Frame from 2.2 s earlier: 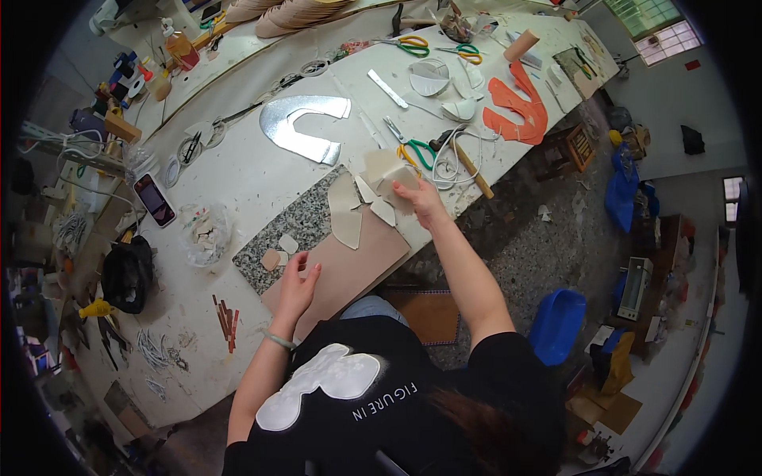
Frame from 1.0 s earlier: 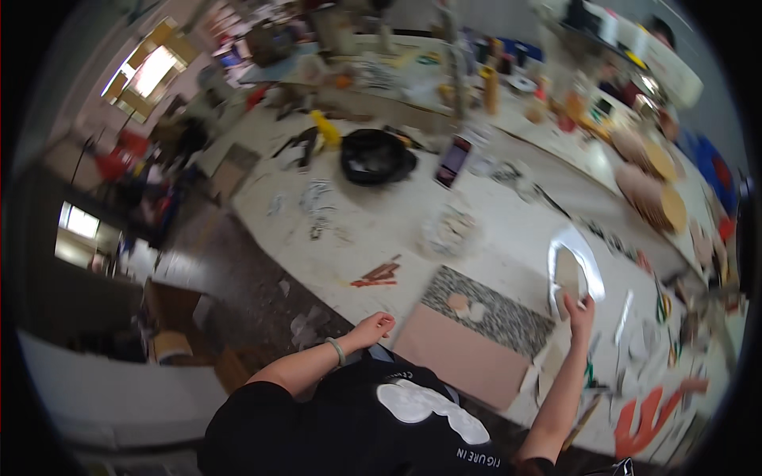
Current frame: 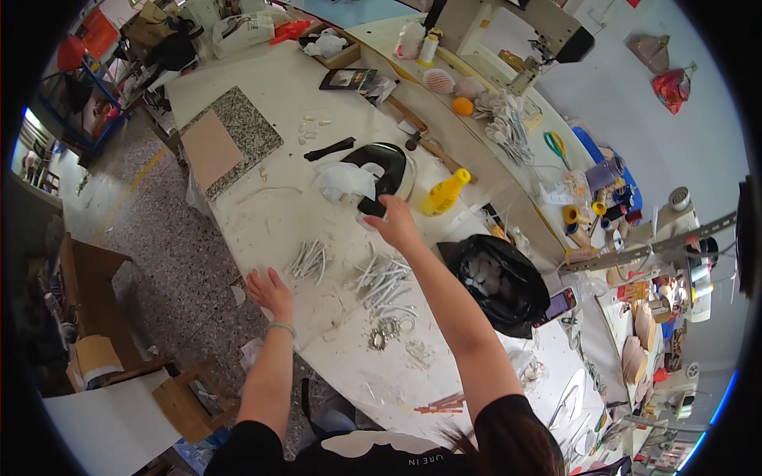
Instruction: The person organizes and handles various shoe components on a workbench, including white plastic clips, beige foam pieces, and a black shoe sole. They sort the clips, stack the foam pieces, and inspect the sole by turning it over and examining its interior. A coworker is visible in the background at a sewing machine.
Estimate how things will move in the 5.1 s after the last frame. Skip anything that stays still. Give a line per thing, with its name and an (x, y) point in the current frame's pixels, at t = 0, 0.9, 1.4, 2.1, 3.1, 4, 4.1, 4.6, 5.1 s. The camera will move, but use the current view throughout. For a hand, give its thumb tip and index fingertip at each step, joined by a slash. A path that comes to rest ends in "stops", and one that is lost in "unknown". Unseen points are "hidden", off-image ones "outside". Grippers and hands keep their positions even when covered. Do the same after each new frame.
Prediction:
bunch of translucent white toe stiffeners: (344, 182) (343, 174) (530, 366) (476, 373) stops
stack of metallic U-shaped shoe uppers: (383, 167) (383, 167) (383, 167) (383, 167) (374, 170) (370, 156) (362, 151) (260, 149) (175, 304)
bunch of pink leather heel pieces: hidden hidden hidden hidden hidden (400, 173) (400, 173) (383, 169) (374, 167)
left hand: (270, 270)/(253, 269) (283, 266)/(264, 267) (278, 261)/(258, 262) (282, 264)/(262, 265) (285, 267)/(263, 268) (381, 164)/(369, 159) (371, 160)/(362, 158) (236, 166)/(243, 153) (149, 318)/(159, 307)
right hand: (367, 221)/(382, 200) (352, 176)/(355, 171) (527, 376)/(532, 365) (410, 305)/(424, 295) (372, 200)/(402, 195) (357, 198)/(358, 177) (351, 196)/(351, 180) (391, 165)/(417, 168) (369, 163)/(387, 155)

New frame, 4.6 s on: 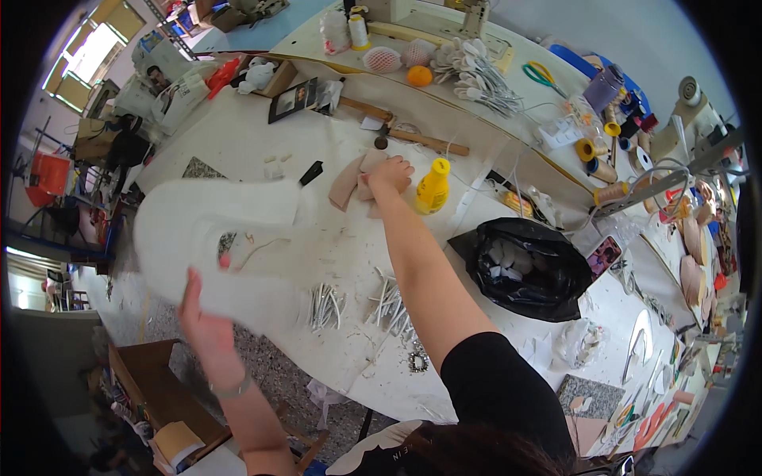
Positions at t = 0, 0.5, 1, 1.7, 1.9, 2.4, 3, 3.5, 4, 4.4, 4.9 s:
stack of metallic U-shaped shoe uppers: (208, 244) (207, 405) (381, 387) (645, 387) (661, 374) (670, 355) (686, 391) (670, 438) (663, 444) (656, 458) (656, 459)
glossy black U-shaped shoe uppers: hidden hidden hidden hidden hidden hidden (693, 384) (672, 439) (662, 451) (653, 470) (651, 475)
bunch of pink leather heel pieces: (361, 181) (346, 187) (573, 331) (679, 396) (686, 372) (710, 312) (706, 305) stops
left hand: (192, 275)/(198, 252) (191, 424)/(198, 408) (302, 395)/(336, 383) (647, 380)/(636, 374) (667, 368)/(658, 361) (681, 349)/(671, 345) (667, 396)/(672, 372) (669, 418)/(666, 396) (636, 457)/(638, 428) outside/(644, 440) outside/(642, 453)
right hand: (368, 171)/(398, 162) (340, 185)/(357, 166) (587, 350)/(587, 318) (685, 402)/(686, 396) (692, 375)/(694, 370) (713, 320)/(711, 324) (677, 396)/(679, 374) (665, 431)/(669, 411) (644, 439)/(655, 441) (637, 448)/(646, 453) (637, 449)/(644, 454)

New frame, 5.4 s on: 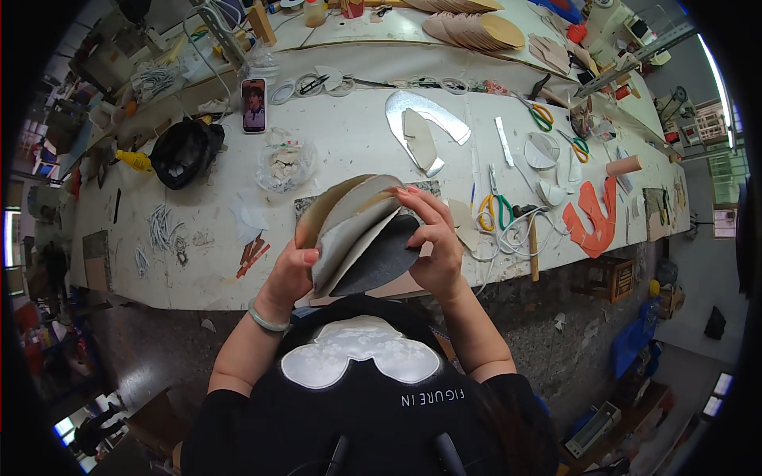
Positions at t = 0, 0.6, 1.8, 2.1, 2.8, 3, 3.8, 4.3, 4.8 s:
stack of metallic U-shaped shoe uppers: (349, 224) (344, 213) (327, 187) (336, 231) (331, 184) (312, 176) (328, 176) (329, 200) (319, 185)
glossy black U-shaped shoe uppers: (379, 256) (366, 232) (349, 213) (347, 213) (349, 214) (345, 209) (350, 224) (384, 287) (353, 231)
left hand: (312, 250)/(339, 211) (319, 221)/(368, 216) (304, 211)/(351, 209) (298, 210)/(337, 203) (300, 210)/(342, 202) (295, 210)/(338, 207) (294, 232)/(338, 207) (285, 214)/(323, 199) (284, 214)/(319, 197)
right hand: (404, 240)/(415, 236) (400, 223)/(414, 204) (420, 196)/(415, 178) (425, 193)/(407, 182) (389, 232)/(394, 206) (394, 242)/(398, 228) (395, 251)/(396, 236) (410, 279)/(408, 278) (411, 247)/(417, 232)

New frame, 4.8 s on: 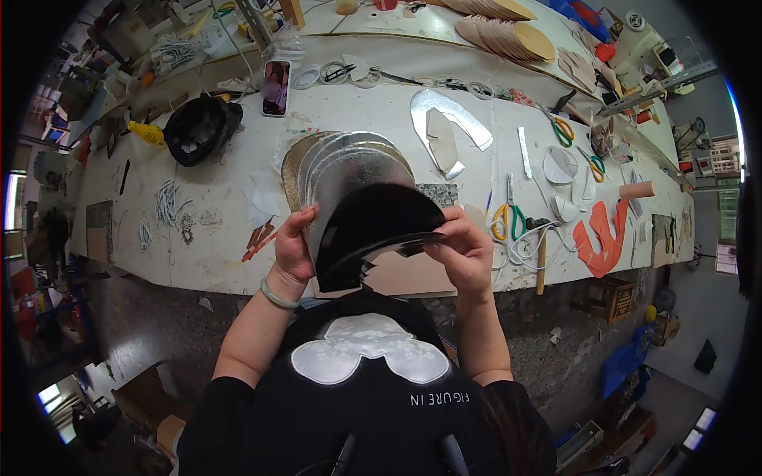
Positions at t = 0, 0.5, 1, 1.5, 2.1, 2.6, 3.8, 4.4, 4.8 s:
stack of metallic U-shaped shoe uppers: (343, 178) (330, 189) (309, 171) (181, 228) (138, 315) (139, 332) (149, 321) (157, 319) (160, 323)
glossy black U-shaped shoe uppers: (375, 230) (510, 286) (426, 232) (218, 239) (159, 313) (152, 329) (166, 317) (167, 319) (169, 313)
left hand: (304, 205)/(342, 190) (280, 191)/(314, 171) (281, 193)/(327, 172) (190, 259)/(212, 228) (155, 330)/(161, 312) (145, 348)/(154, 325) (157, 334)/(162, 318) stops
right hand: (431, 252)/(440, 238) (545, 250)/(546, 246) (461, 205)/(456, 185) (242, 207)/(238, 192) (163, 292)/(157, 277) (148, 309)/(151, 304) (163, 297)/(162, 282) (168, 315)/(158, 301) (163, 298)/(162, 287)

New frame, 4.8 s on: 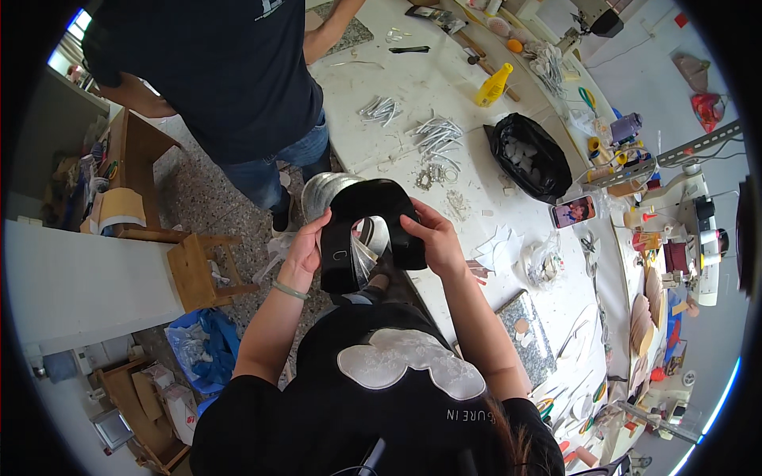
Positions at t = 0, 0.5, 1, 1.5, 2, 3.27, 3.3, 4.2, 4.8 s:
stack of metallic U-shaped shoe uppers: (333, 200) (346, 190) (466, 219) (523, 261) (477, 241) (564, 371) (567, 371) (584, 388) (588, 364)
glossy black U-shaped shoe uppers: (371, 220) (367, 243) (447, 258) (490, 290) (447, 246) (507, 358) (510, 357) (537, 377) (552, 351)
small pink and white oval pads: (524, 331) (524, 331) (524, 331) (524, 331) (524, 331) (509, 330) (508, 330) (557, 324) (557, 324)
left hand: (327, 209)/(347, 207) (318, 204)/(345, 199) (402, 228)/(436, 242) (474, 280)/(482, 275) (442, 239)/(451, 238) (497, 366)/(497, 357) (500, 365)/(500, 356) (543, 383)/(540, 371) (547, 354)/(550, 348)
right hand: (407, 218)/(404, 201) (421, 277)/(418, 264) (472, 291)/(482, 268) (501, 321)/(509, 304) (455, 329)/(447, 334) (501, 331)/(513, 328) (500, 331)/(511, 327) (530, 384)/(546, 358) (546, 367)/(562, 350)

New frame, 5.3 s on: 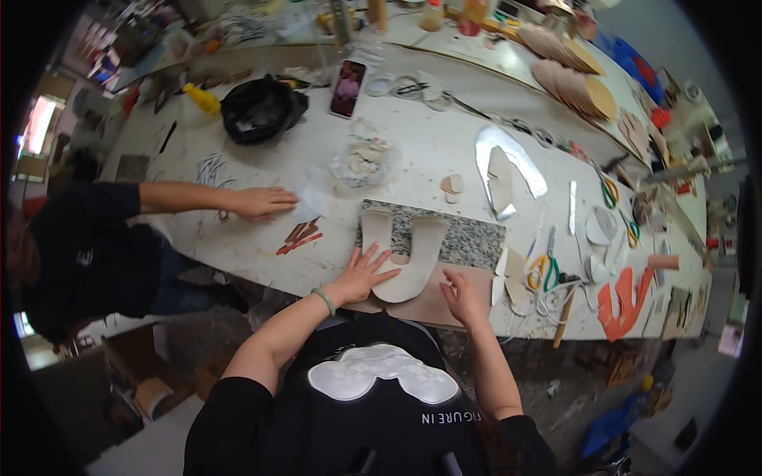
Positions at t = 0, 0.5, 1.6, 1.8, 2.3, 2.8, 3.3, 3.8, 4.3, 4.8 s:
bunch of translucent white toe stiffeners: (312, 193) (312, 193) (311, 189) (311, 185) (307, 171) (380, 250) (389, 266) (354, 253) (276, 242) (312, 231)
left hand: (366, 280)/(396, 268) (331, 228)/(318, 200) (332, 203)/(298, 199) (329, 198)/(295, 197) (309, 176)/(295, 168) (377, 267)/(363, 233) (367, 267)/(376, 254) (342, 263)/(336, 236) (268, 244)/(280, 237) (211, 261)/(225, 246)
right hand: (444, 288)/(444, 271) (403, 297)/(405, 273) (408, 313)/(410, 296) (416, 322)/(421, 308) (410, 312)/(411, 307) (391, 256)/(399, 250) (406, 272)/(406, 254) (403, 267)/(402, 254) (301, 244)/(302, 234) (307, 231)/(271, 224)

